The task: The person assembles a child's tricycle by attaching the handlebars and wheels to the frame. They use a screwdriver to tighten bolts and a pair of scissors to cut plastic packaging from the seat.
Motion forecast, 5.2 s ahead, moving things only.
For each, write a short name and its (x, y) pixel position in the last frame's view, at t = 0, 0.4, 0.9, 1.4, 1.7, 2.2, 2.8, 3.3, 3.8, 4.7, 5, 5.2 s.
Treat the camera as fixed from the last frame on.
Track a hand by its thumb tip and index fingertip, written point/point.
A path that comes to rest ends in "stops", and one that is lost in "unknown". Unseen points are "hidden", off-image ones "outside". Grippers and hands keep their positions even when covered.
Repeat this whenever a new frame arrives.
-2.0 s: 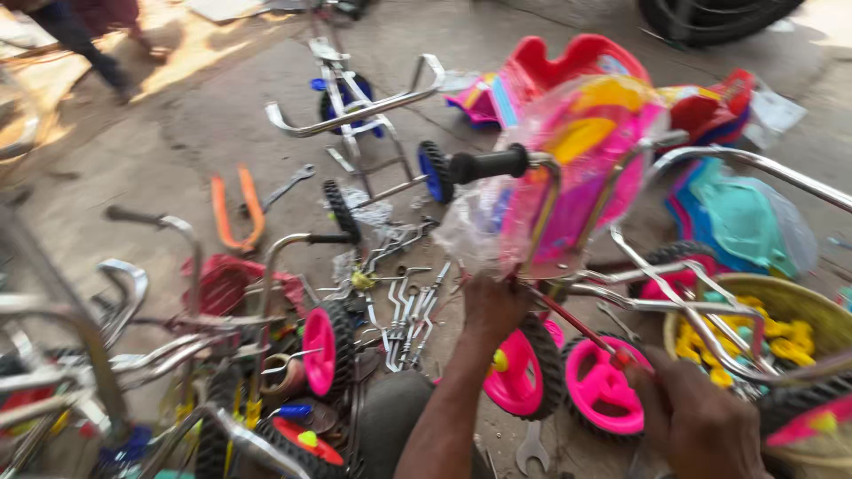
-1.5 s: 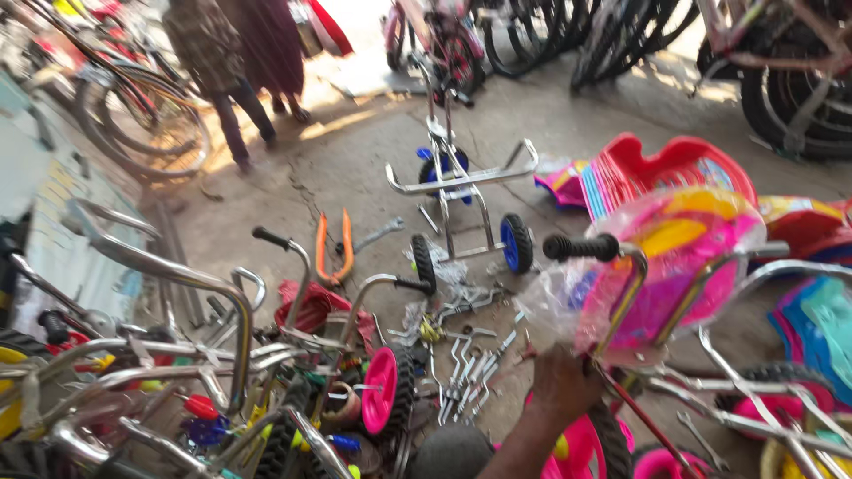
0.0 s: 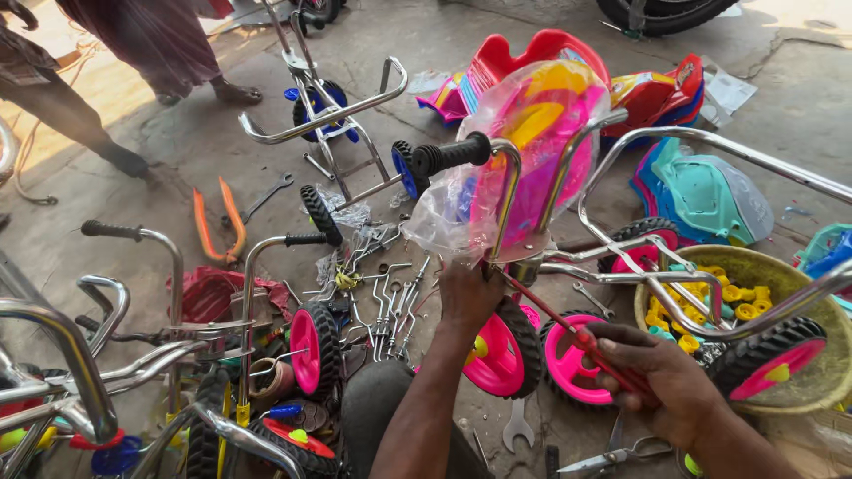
red-handled screwdriver: (580, 338) (582, 348) (593, 332) (581, 325) (580, 339) (572, 327) (581, 341) (578, 318) (585, 336) (588, 337) (593, 331) (582, 324)
right hand: (595, 352)/(585, 333) (602, 355)/(588, 338) (607, 338)/(602, 332) (593, 361)/(595, 332) (596, 336)/(602, 325) (588, 366)/(588, 337) (596, 337)/(597, 328) (592, 350)/(595, 317) (607, 351)/(595, 335) (604, 333)/(610, 324) (604, 349)/(595, 344) (593, 361)/(604, 328)

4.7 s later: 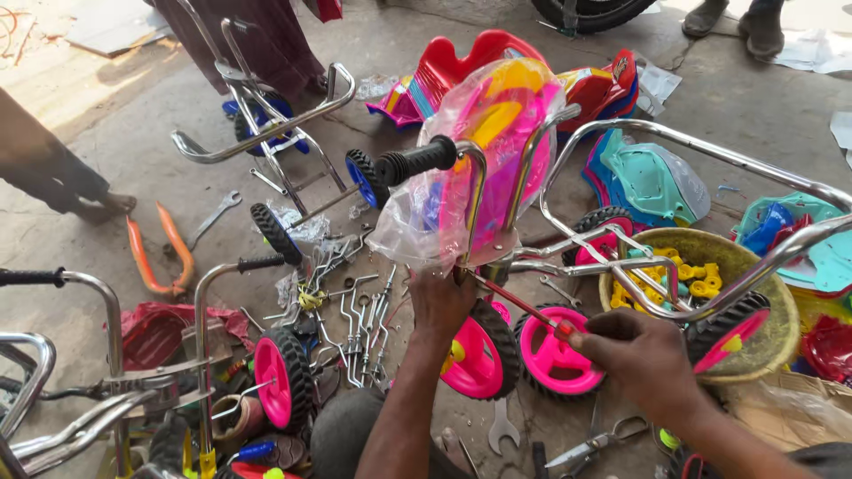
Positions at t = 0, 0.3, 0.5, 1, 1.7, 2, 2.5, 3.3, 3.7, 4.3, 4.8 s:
red-handled screwdriver: (560, 330) (563, 323) (554, 319) (560, 315) (563, 317) (563, 321) (571, 321) (555, 324) (568, 343) (456, 319) (510, 411)
left hand: (463, 263)/(460, 258) (465, 262)/(454, 259) (463, 261)/(460, 256) (466, 264)/(456, 261) (468, 262)/(457, 269) (475, 265)/(463, 261) (472, 265)/(460, 265) (469, 264)/(456, 264) (470, 272)/(462, 267) (483, 270)/(469, 269) (473, 270)/(469, 256)
right hand: (576, 324)/(579, 313) (577, 340)/(566, 334) (569, 353)/(576, 320) (580, 329)/(571, 320) (585, 333)/(582, 337) (575, 355)/(581, 324) (587, 336)/(575, 325) (575, 345)/(563, 330) (572, 368)/(565, 351) (486, 281)/(473, 260) (522, 399)/(519, 388)

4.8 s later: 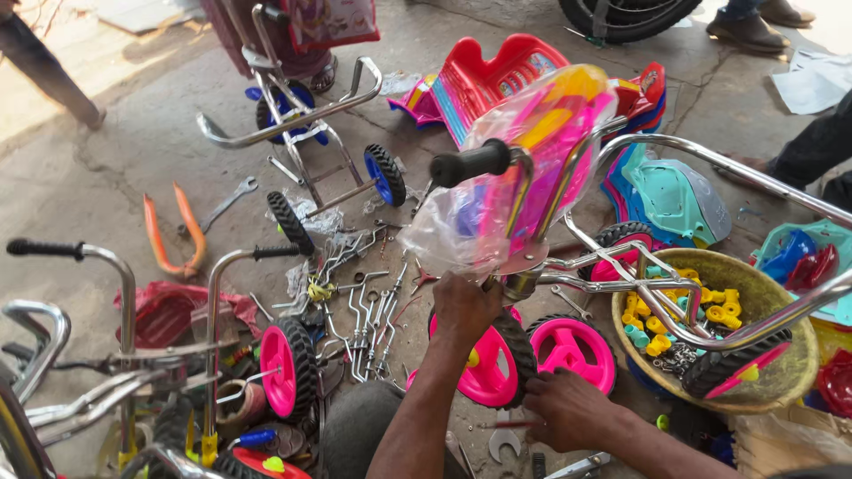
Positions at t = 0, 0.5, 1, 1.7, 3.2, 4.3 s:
chrome tricycle with pink wheels and plastic-wrapped front panel: (523, 257) (536, 235) (530, 258) (530, 247) (576, 226) (633, 229)
left hand: (495, 278)/(492, 264) (492, 272)/(489, 263) (504, 281)/(487, 272) (499, 276)/(482, 270) (536, 253)/(525, 256) (465, 353)/(458, 355)
right hand: (531, 412)/(529, 401) (510, 294)/(486, 276) (518, 317)/(516, 305) (516, 290)/(520, 272) (576, 262)/(543, 247) (640, 292)/(609, 274)

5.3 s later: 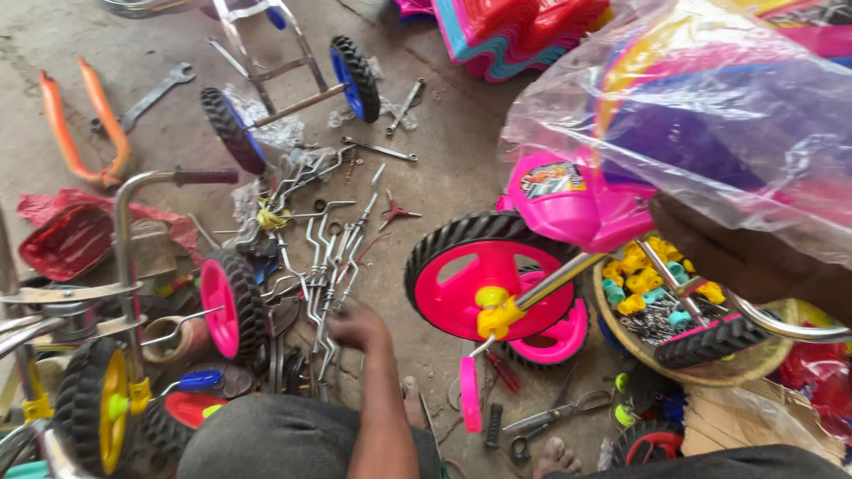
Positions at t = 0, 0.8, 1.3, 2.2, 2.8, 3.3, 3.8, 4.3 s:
chrome tricycle with pink wheels and plastic-wrapped front panel: (666, 193) (643, 221) (632, 218) (661, 202) (658, 209) (632, 243) (626, 238) (628, 230)
left hand: (346, 293)/(340, 301) (612, 260)/(614, 227) (394, 269)/(393, 264) (445, 366)/(439, 360) (323, 264)/(334, 257) (579, 240)/(576, 228) (577, 238)/(572, 227) (573, 240)/(571, 233)
right hand: (689, 253)/(656, 216) (660, 253)/(627, 229) (643, 249)/(622, 223) (677, 249)/(651, 212) (681, 254)/(643, 226) (644, 255)/(611, 225) (641, 273)/(624, 240) (636, 273)/(628, 246)

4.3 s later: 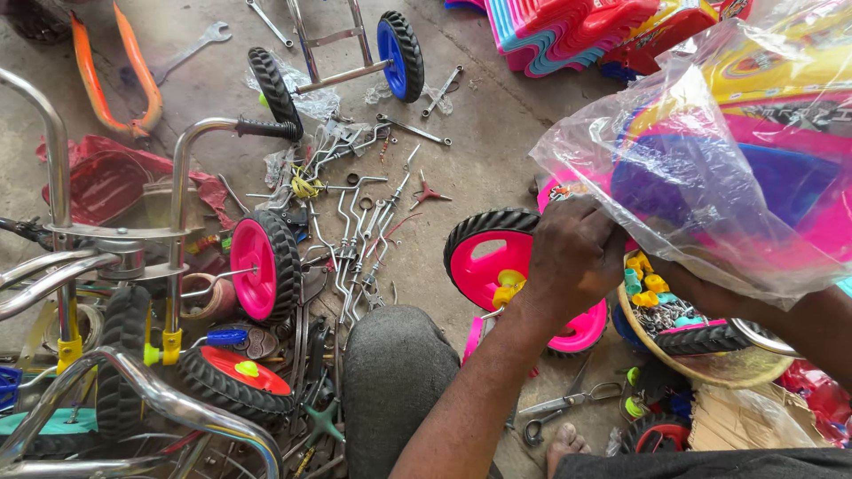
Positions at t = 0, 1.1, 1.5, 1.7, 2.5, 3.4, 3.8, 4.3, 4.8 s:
chrome tricycle with pink wheels and plastic-wrapped front panel: (666, 229) (667, 212) (685, 218) (686, 230) (686, 221) (692, 218) (680, 226) (661, 232) (691, 208)
red-handled screwdriver: (534, 371) (534, 371) (534, 371) (534, 371) (686, 388) (684, 349) (681, 358) (665, 355) (661, 340)
left hand: (623, 230)/(622, 223) (634, 237)/(628, 210) (644, 235)/(642, 201) (652, 238)/(644, 198) (637, 225)/(635, 191) (642, 230)/(647, 188) (647, 229)/(652, 205) (632, 231)/(644, 222) (651, 225)/(665, 209)
right hand: (661, 274)/(653, 247) (665, 250)/(639, 211) (562, 379)/(564, 370) (511, 390)/(518, 370) (713, 436)/(744, 404) (724, 391)/(755, 362) (737, 387)/(748, 361) (741, 371)/(734, 348) (716, 373)/(711, 353)

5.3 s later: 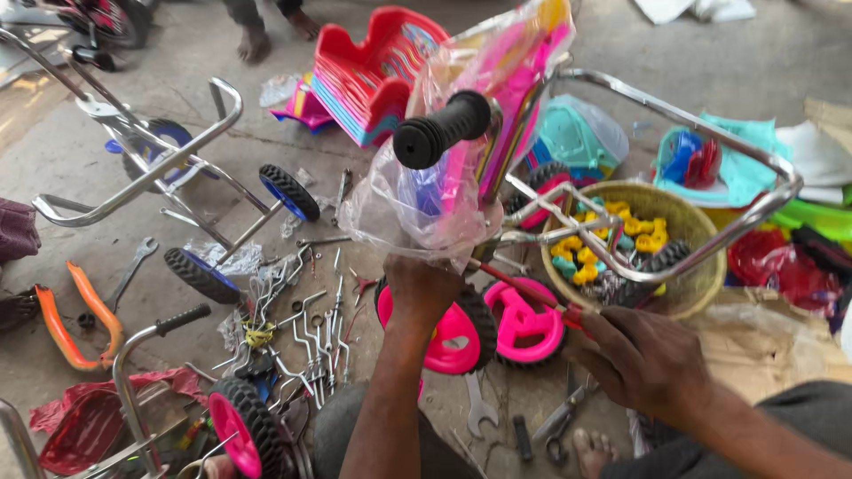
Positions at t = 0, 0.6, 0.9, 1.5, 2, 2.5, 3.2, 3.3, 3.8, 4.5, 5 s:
chrome tricycle with pink wheels and plastic-wrapped front panel: (486, 222) (482, 223) (478, 219) (474, 216) (470, 220) (467, 230) (460, 230) (462, 230) (455, 240) (452, 235) (434, 265)
red-handled screwdriver: (570, 315) (564, 319) (560, 313) (559, 313) (558, 311) (550, 318) (539, 318) (539, 324) (531, 325) (527, 323) (519, 327)
left hand: (468, 247)/(464, 229) (467, 247)/(462, 233) (471, 258)/(461, 235) (468, 256)/(459, 234) (458, 250)/(450, 237) (456, 259)/(451, 242) (452, 259)/(432, 241) (449, 258)/(430, 240) (442, 263)/(426, 246) (451, 257)/(423, 247) (437, 255)/(424, 248)
right hand: (591, 326)/(597, 296) (588, 325)/(591, 295) (582, 326)/(585, 295) (580, 328)/(580, 297) (577, 324)/(573, 303) (565, 334)/(566, 308) (560, 329)/(551, 304) (559, 331)/(547, 320) (545, 327)/(544, 312) (541, 322)/(528, 321) (521, 351)/(516, 328)

